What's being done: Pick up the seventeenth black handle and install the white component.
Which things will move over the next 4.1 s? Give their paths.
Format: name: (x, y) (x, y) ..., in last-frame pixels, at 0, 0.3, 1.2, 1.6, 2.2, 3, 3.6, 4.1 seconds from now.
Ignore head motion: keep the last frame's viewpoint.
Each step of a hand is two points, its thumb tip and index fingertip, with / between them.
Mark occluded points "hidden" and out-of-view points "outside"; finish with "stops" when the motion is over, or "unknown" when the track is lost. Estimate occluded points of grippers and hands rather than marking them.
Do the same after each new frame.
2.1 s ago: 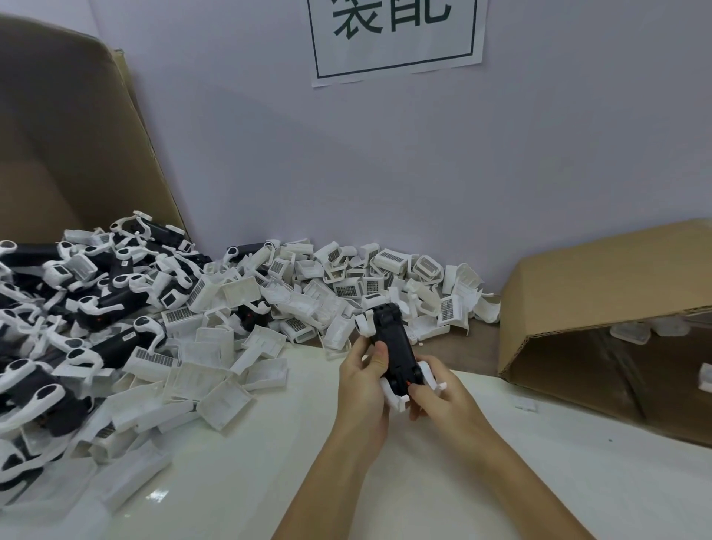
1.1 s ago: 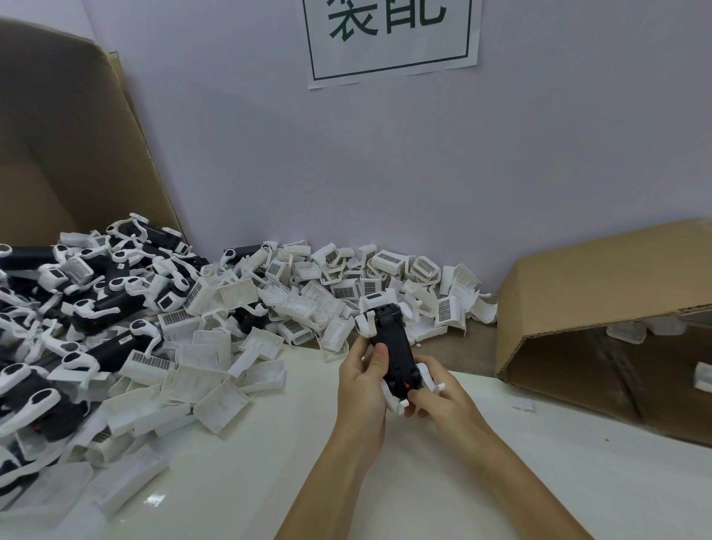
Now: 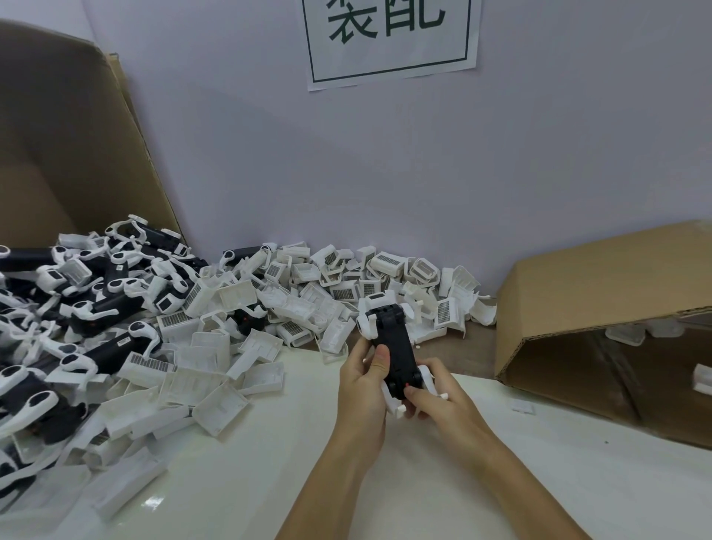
black toy body with white legs: (396, 351) (398, 353) (360, 348) (331, 350) (359, 363) (392, 370) (374, 365) (392, 361)
white cover with grid print: (426, 331) (426, 331) (426, 331) (426, 331) (415, 330) (454, 358) (437, 388) (424, 352)
left hand: (384, 345)/(396, 339) (386, 344)/(391, 344) (337, 333)/(371, 337) (321, 336)/(331, 328) (349, 331)/(372, 347) (384, 336)/(406, 352) (364, 331)/(384, 342) (383, 344)/(397, 331)
right hand: (400, 383)/(398, 366) (400, 387)/(393, 366) (430, 383)/(412, 333) (438, 373)/(424, 350) (425, 333)/(422, 329) (461, 351)/(447, 348) (425, 395)/(428, 364) (417, 352)/(437, 322)

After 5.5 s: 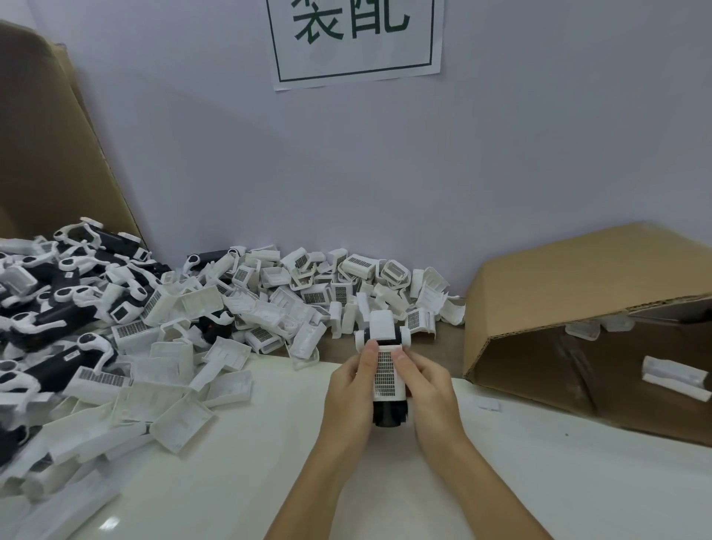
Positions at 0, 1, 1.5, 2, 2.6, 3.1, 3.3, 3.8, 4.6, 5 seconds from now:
black toy body with white legs: (387, 376) (382, 372) (383, 365) (374, 352) (375, 355) (369, 359) (364, 355) (395, 346) (356, 367) (406, 314)
white cover with grid print: (387, 373) (384, 368) (383, 360) (375, 346) (381, 344) (368, 351) (362, 349) (360, 352) (358, 357) (415, 307)
left hand: (374, 340)/(400, 352) (371, 347)/(393, 353) (383, 362)/(396, 349) (390, 361)/(379, 343) (327, 334)/(333, 337) (332, 349)/(345, 333) (326, 349)/(344, 332) (364, 340)/(363, 319) (329, 332)/(336, 350) (292, 339)/(295, 331)
right hand: (392, 346)/(372, 354) (391, 349)/(371, 356) (394, 357)/(375, 352) (397, 350)/(385, 346) (412, 348)/(398, 355) (392, 365)/(389, 344) (383, 374)/(388, 335) (423, 350)/(388, 367) (373, 386)/(374, 349) (421, 315)/(396, 333)

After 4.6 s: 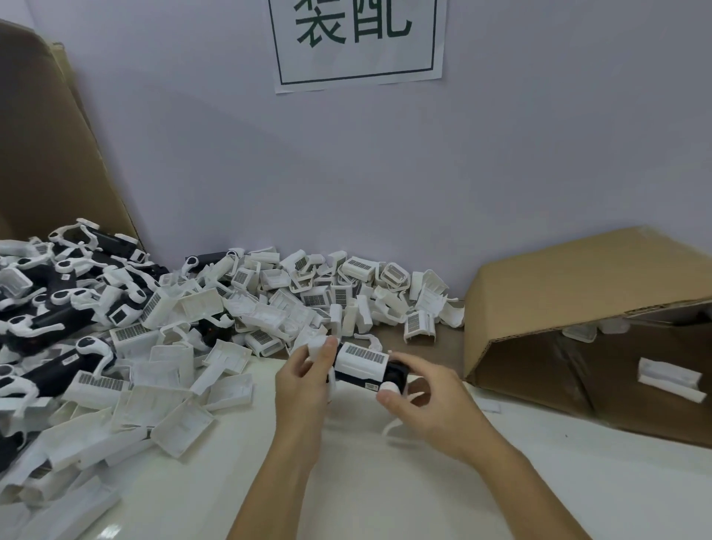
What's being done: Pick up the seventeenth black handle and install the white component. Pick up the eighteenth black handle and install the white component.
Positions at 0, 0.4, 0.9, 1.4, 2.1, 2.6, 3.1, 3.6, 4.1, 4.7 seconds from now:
black toy body with white legs: (363, 371) (412, 318) outside outside outside outside outside hidden hidden hidden
white cover with grid print: (363, 361) (417, 310) hidden hidden hidden hidden hidden hidden hidden hidden
small curved white leg piece: hidden (373, 341) (373, 341) (373, 341) (382, 336) (409, 408) (628, 355) stops
black toy body with white legs: (215, 330) (215, 330) (215, 330) (215, 330) (215, 330) (215, 330) (215, 330) (215, 330) (233, 317) (259, 299)
left hand: (333, 335)/(340, 354) (295, 342)/(298, 334) (312, 357)/(316, 350) (364, 371)/(357, 367) (360, 324)/(374, 331) (372, 366)/(379, 361) (361, 372)/(379, 375) (340, 369)/(353, 363) (226, 316)/(223, 291) (231, 252)/(238, 279)
right hand: (378, 389)/(377, 352) (424, 318)/(399, 336) (559, 239)/(520, 238) (420, 388)/(397, 388) (425, 375)/(413, 357) (415, 403)/(409, 403) (530, 382)/(528, 369) (403, 399)/(381, 396) (398, 398)/(376, 404) (398, 395)/(377, 401)

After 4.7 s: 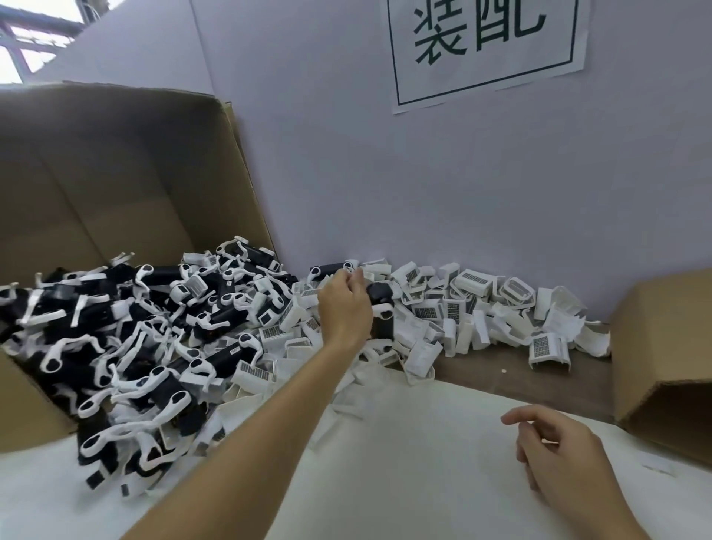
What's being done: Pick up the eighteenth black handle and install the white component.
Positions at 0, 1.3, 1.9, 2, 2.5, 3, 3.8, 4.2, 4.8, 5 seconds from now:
black toy body with white legs: (379, 312) (498, 385) (517, 394) (518, 394) (521, 385) (551, 405) (469, 388) (491, 383) (502, 383) (505, 381)
left hand: (354, 267)/(361, 293) (506, 366)/(503, 367) (518, 377)/(525, 374) (518, 377)/(525, 373) (520, 401)/(524, 362) (524, 414)/(542, 384) (479, 357)/(487, 372) (474, 369)/(497, 374) (484, 372)/(501, 370) (488, 372)/(505, 371)
right hand: (526, 427)/(502, 431) (483, 426)/(514, 367) (489, 429)/(518, 396) (490, 430)/(521, 399) (529, 419)/(549, 360) (521, 399)/(554, 383) (547, 407)/(542, 375) (523, 425)/(503, 394) (526, 422)/(509, 389) (526, 417)/(510, 389)

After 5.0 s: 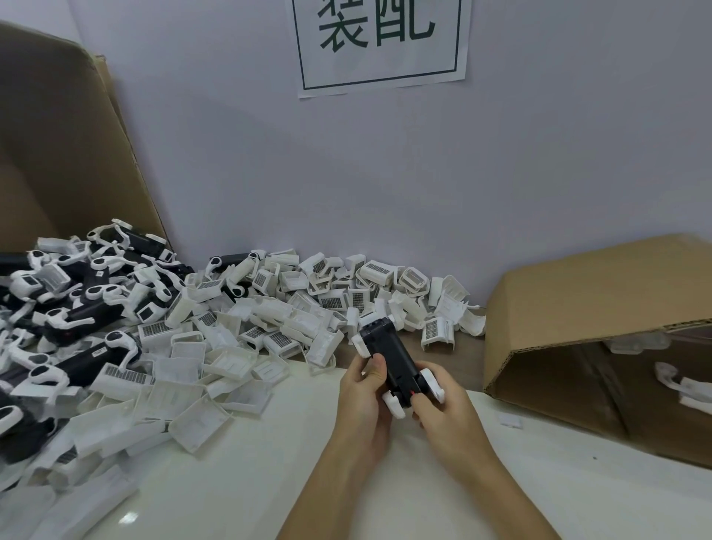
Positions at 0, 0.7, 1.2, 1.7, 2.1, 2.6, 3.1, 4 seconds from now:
black toy body with white legs: (395, 362) (394, 362) (394, 361) (394, 362) (394, 360) (403, 351) (370, 361) (308, 364)
left hand: (381, 354)/(397, 352) (381, 353)/(396, 351) (381, 353)/(396, 348) (382, 354)/(396, 351) (382, 356)/(396, 353) (385, 344)/(412, 356) (361, 336)/(394, 352) (297, 334)/(311, 340)
right hand: (412, 394)/(399, 369) (412, 395)/(400, 370) (408, 383)/(399, 363) (416, 398)/(399, 369) (413, 390)/(400, 365) (421, 383)/(422, 349) (395, 404)/(382, 365) (327, 330)/(336, 360)

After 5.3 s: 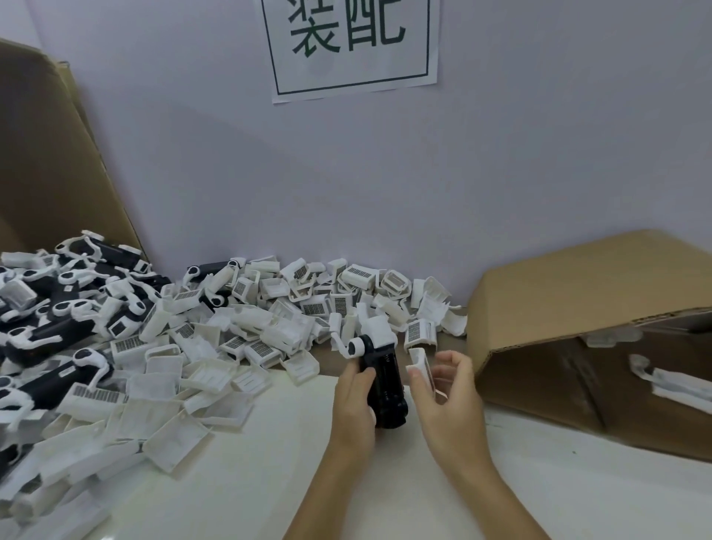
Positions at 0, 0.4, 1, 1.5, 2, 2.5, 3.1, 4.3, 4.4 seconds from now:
black toy body with white legs: (384, 382) (389, 380) (388, 379) (387, 378) (390, 379) (406, 382) (408, 383) (407, 373) (408, 372)
white cover with grid print: (422, 371) (421, 353) (402, 374) (398, 376) (389, 378) (405, 381) (406, 384) (406, 370) (407, 369)
left hand: (379, 366)/(392, 356) (385, 367)/(402, 356) (386, 368)/(405, 349) (389, 358)/(405, 344) (393, 360)/(408, 355) (404, 364)/(416, 365) (391, 350)/(411, 366) (400, 357)/(415, 360) (404, 366)/(414, 357)
right hand: (411, 367)/(427, 358) (416, 355)/(422, 346) (393, 377)/(399, 351) (385, 377)/(390, 354) (401, 369)/(392, 358) (417, 358)/(394, 362) (412, 354)/(390, 368) (412, 363)/(397, 354) (412, 364)/(399, 355)

